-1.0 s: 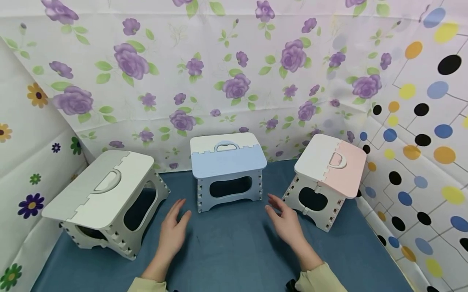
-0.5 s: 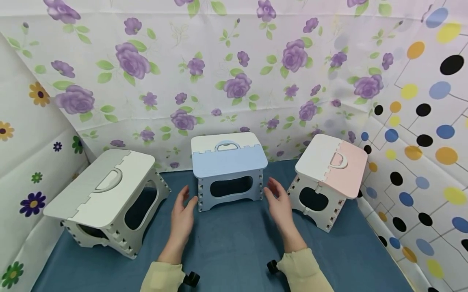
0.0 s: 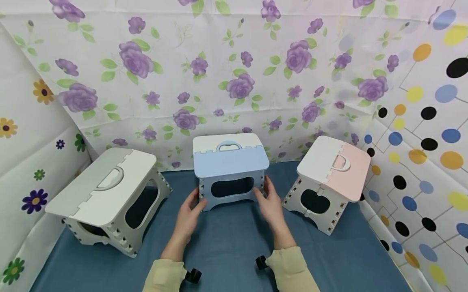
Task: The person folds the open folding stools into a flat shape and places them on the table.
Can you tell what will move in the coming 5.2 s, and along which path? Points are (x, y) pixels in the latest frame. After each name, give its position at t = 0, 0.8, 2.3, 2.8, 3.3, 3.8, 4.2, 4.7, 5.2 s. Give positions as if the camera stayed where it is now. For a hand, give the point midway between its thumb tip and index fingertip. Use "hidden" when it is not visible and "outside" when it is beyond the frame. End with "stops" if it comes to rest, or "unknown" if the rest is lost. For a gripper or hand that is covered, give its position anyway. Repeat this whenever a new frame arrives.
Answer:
blue and white folding stool: (231, 170) (230, 170) (225, 184) stops
left hand: (200, 191) (202, 192) (201, 209) (203, 214) stops
right hand: (258, 180) (256, 182) (249, 206) (249, 208) (250, 209) (251, 207) stops

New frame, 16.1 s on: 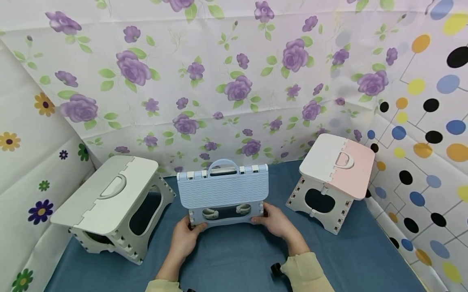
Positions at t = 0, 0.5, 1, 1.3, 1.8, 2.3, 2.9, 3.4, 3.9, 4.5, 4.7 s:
left hand: (202, 218) (202, 219) (203, 219) (203, 219) (203, 219) (197, 217) (196, 212) (195, 212) stops

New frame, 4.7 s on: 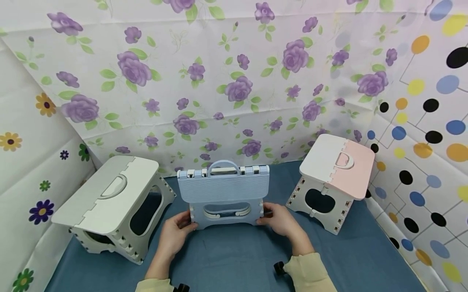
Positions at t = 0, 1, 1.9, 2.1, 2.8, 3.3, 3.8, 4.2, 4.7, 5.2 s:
blue and white folding stool: (224, 195) (225, 196) (225, 192) (224, 190) (228, 199) (228, 203) stops
left hand: (194, 215) (196, 218) (196, 218) (195, 217) (197, 222) (198, 224) (197, 220) (199, 223) stops

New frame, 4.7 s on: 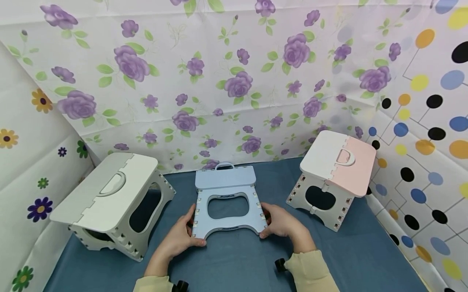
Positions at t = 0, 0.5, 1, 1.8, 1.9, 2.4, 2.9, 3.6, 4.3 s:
left hand: (199, 220) (200, 221) (199, 222) (199, 222) (199, 222) (199, 221) (200, 221) (200, 221) (194, 208)
right hand: (256, 217) (256, 216) (256, 216) (257, 216) (257, 215) (257, 214) (258, 213) (258, 213) (267, 199)

